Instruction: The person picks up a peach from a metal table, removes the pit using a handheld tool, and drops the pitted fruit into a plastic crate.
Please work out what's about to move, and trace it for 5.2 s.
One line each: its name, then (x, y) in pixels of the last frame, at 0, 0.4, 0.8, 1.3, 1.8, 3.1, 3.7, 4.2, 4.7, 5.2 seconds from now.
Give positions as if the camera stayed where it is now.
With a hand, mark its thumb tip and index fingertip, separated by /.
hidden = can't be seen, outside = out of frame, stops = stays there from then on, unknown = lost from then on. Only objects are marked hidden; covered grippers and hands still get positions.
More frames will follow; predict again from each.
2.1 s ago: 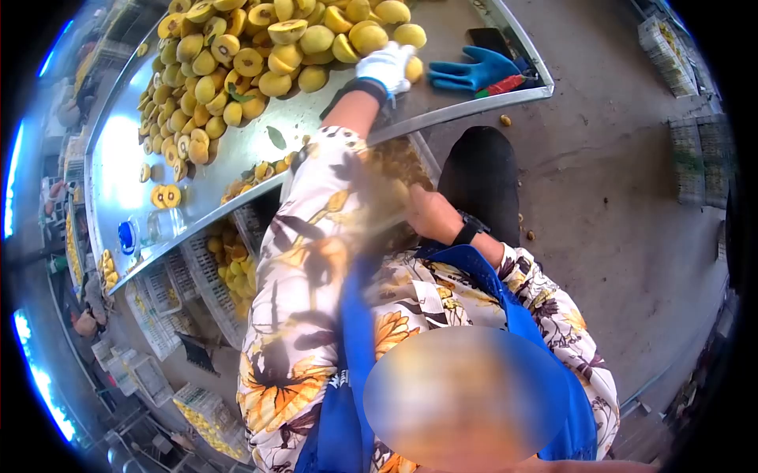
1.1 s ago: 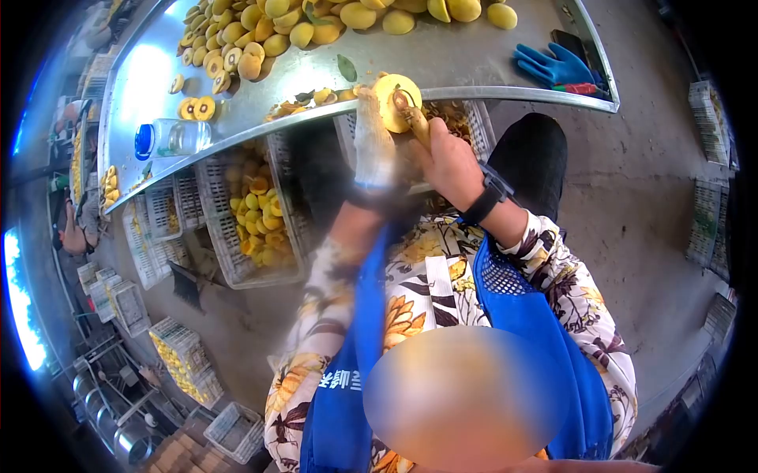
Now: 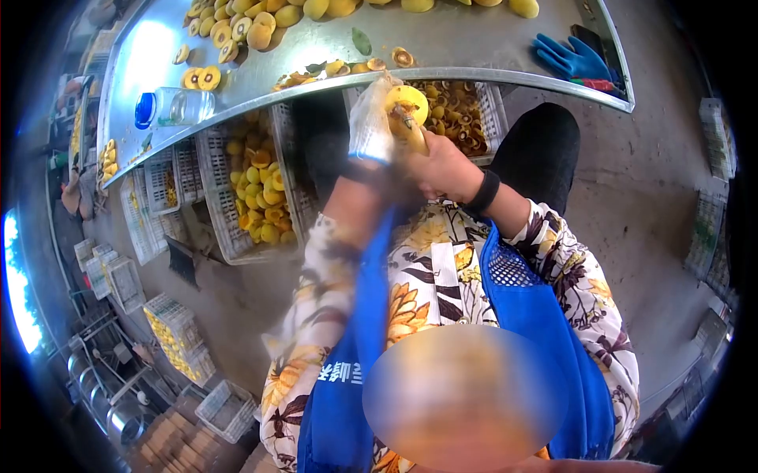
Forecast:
wooden-handled pitting tool: (412, 131) (407, 137) (401, 139) (394, 144) (401, 139) (456, 49) hidden outside outside outside
yellow peach half: (406, 108) (407, 112) (406, 108) (395, 108) (357, 111) hidden hidden hidden hidden hidden
pile of yellow peach halves: (278, 12) (278, 12) (278, 12) (278, 12) (278, 12) (278, 12) outside outside outside outside
left hand: (380, 79)/(397, 84) (384, 78)/(407, 88) (375, 78)/(398, 85) (386, 96)/(389, 82) (323, 105)/(352, 97) (313, 28)/(305, 20) unknown
right hand: (404, 157)/(406, 155) (400, 167)/(404, 163) (397, 172)/(397, 165) (393, 173)/(388, 167) (398, 178)/(391, 166) (452, 63)/(457, 47) unknown

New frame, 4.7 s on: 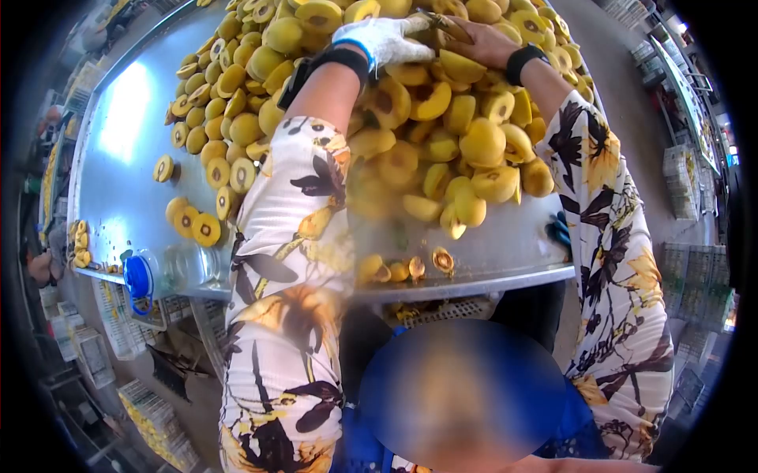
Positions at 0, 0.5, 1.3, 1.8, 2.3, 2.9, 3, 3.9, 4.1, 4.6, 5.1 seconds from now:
wooden-handled pitting tool: (448, 26) (449, 104) (481, 275) (476, 328) (464, 332) (450, 344) (448, 342) (430, 354) (426, 352) (427, 367) (416, 360)
pile of yellow peach halves: (391, 106) (400, 156) (480, 405) stops
yellow peach half: hidden hidden (443, 304) (456, 324) (462, 332) (446, 330) (450, 334) (425, 336) (425, 337) (423, 351) (407, 335)
left hand: (431, 55)/(419, 22) (441, 164)/(426, 135) (436, 294)/(437, 262) (431, 320)/(448, 299) (447, 337)/(445, 307) (435, 326)/(441, 311) (436, 325)/(446, 311) (398, 326)/(414, 319) (404, 318)/(421, 319) (397, 334)/(417, 329) (381, 315)/(406, 317)
right hand: (443, 43)/(437, 12) (448, 124)/(437, 94) (457, 305)/(452, 271) (469, 345)/(483, 333) (460, 350)/(473, 340) (448, 362)/(456, 349) (447, 360)/(455, 349) (432, 371)/(432, 361) (429, 368)/(432, 355) (427, 386)/(428, 384) (417, 370)/(419, 364)

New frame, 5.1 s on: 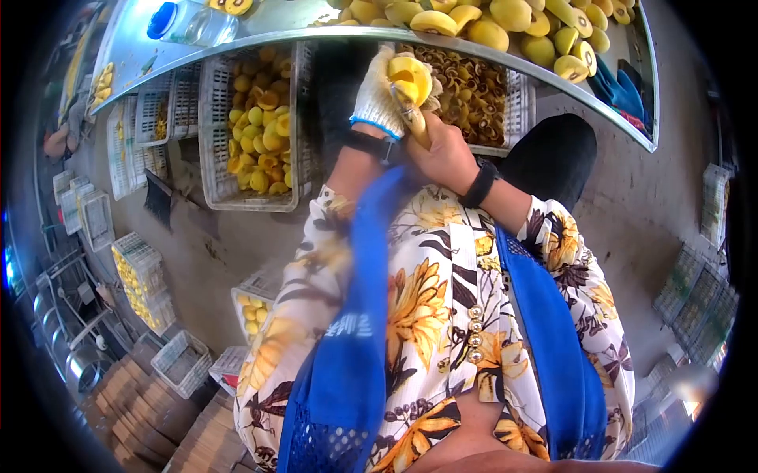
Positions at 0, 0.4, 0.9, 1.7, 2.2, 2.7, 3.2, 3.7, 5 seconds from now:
wooden-handled pitting tool: (413, 119) (450, 69) (437, 77) (449, 109) (500, 76) (457, 88) (454, 102) (446, 113) (442, 113)
yellow peach half: (432, 22) (432, 22) (432, 22) (432, 22) (432, 25) (418, 69) (430, 75) (427, 84) (313, 78)
left hand: (386, 44)/(413, 55) (366, 53)/(393, 60) (399, 65)/(410, 72) (341, 48)/(317, 34) (432, 12)/(428, 4) (376, 41)/(416, 44) (390, 50)/(417, 39) (413, 43)/(444, 62) (284, 58)/(312, 57)
right hand: (412, 134)/(415, 128) (433, 85)/(441, 74) (429, 98)/(444, 94) (442, 127)/(453, 123) (477, 89)/(492, 67) (438, 105)/(460, 95) (442, 119)/(460, 115) (440, 135)/(445, 130) (431, 143)/(428, 138)

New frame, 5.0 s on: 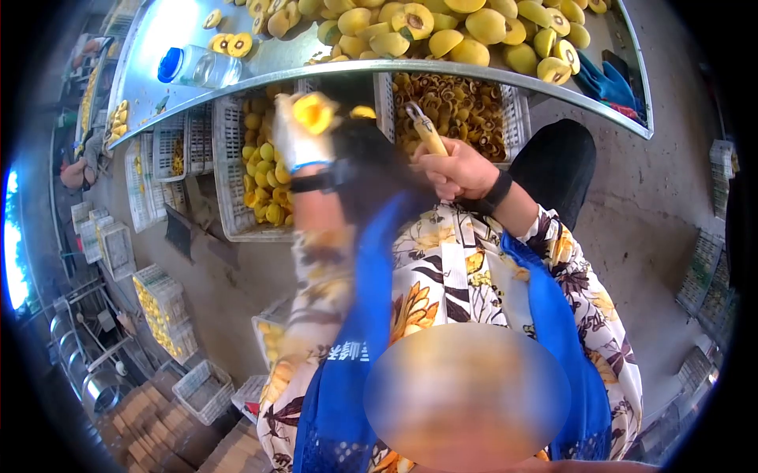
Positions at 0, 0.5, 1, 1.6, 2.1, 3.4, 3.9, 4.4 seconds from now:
wooden-handled pitting tool: (429, 134) (443, 135) (446, 57) (428, 121) (423, 140) (477, 77) (431, 91) (428, 130)
yellow peach half: hidden (394, 40) (407, 76) (412, 99) (415, 109) hidden hidden hidden
yellow peach half: hidden hidden (391, 47) (391, 47) (391, 47) (390, 42) (406, 112) (407, 107)
left hand: (282, 97)/(307, 95) (401, 26)/(385, 15) (400, 86)/(381, 52) (384, 74)/(398, 73) (392, 84)/(404, 85) (404, 47)/(384, 31) (370, 83)/(407, 87) (386, 87)/(389, 83)
right hand: (421, 164)/(418, 159) (430, 152)/(434, 151) (432, 72)/(424, 75) (423, 142)/(441, 136) (417, 158)/(424, 157) (463, 84)/(453, 81) (419, 105)/(432, 94) (421, 151)/(438, 145)

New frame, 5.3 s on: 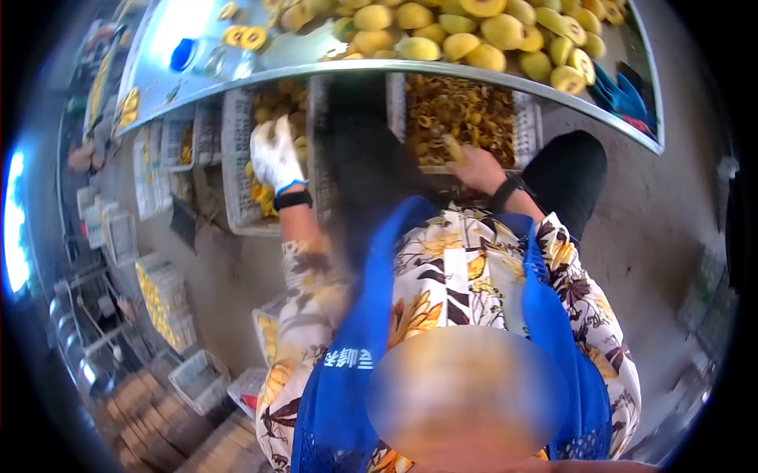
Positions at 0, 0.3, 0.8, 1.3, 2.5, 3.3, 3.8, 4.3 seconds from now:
wooden-handled pitting tool: (454, 148) (451, 145) (443, 104) (464, 95) (439, 131) (430, 143) (429, 140) (445, 144)
yellow peach half: (417, 48) (412, 47) (392, 75) (420, 108) (426, 106) (425, 109) (307, 131) hidden
left hand: (285, 118)/(276, 123) (433, 54)/(409, 43) (353, 54)/(388, 51) (406, 66)/(435, 92) (405, 71)/(427, 80) (412, 75)/(428, 89) (286, 110)/(296, 110) (387, 22)/(383, 7)
right hand: (449, 165)/(453, 169) (443, 160)/(453, 156) (432, 123)/(451, 113) (441, 111)/(462, 82) (433, 152)/(441, 145) (424, 172)/(420, 166) (424, 167)/(420, 162) (439, 162)/(444, 141)

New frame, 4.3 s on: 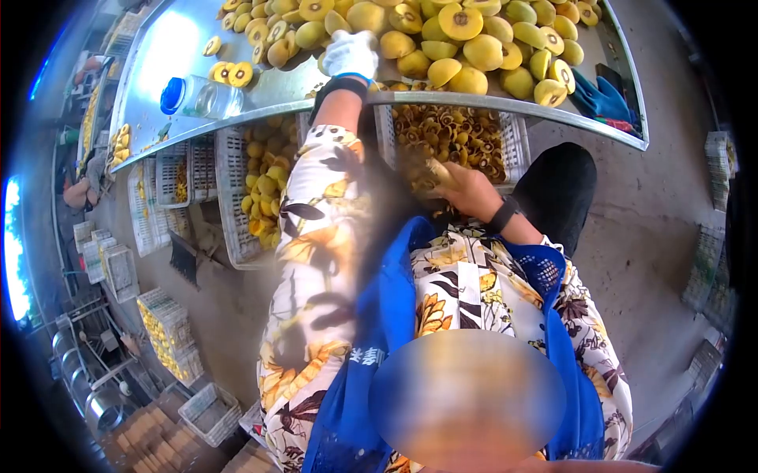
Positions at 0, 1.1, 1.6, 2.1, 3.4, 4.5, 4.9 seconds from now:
wooden-handled pitting tool: (438, 173) (424, 149) (426, 147) (425, 156) (413, 161) (420, 162) (443, 167)
yellow peach half: (360, 39) (405, 130) (403, 129) (400, 135) (405, 132) (315, 165) hidden
left hand: (373, 54)/(368, 38) (368, 113)/(392, 108) (375, 103)/(400, 105) (392, 104)/(409, 119) (390, 104)/(400, 113) (295, 147)/(308, 145) (377, 69)/(358, 58)
right hand: (434, 191)/(438, 170) (419, 168)/(435, 157) (423, 168)/(437, 160) (425, 175)/(438, 163) (410, 180)/(420, 175) (416, 189)/(414, 181) (433, 184)/(442, 168)

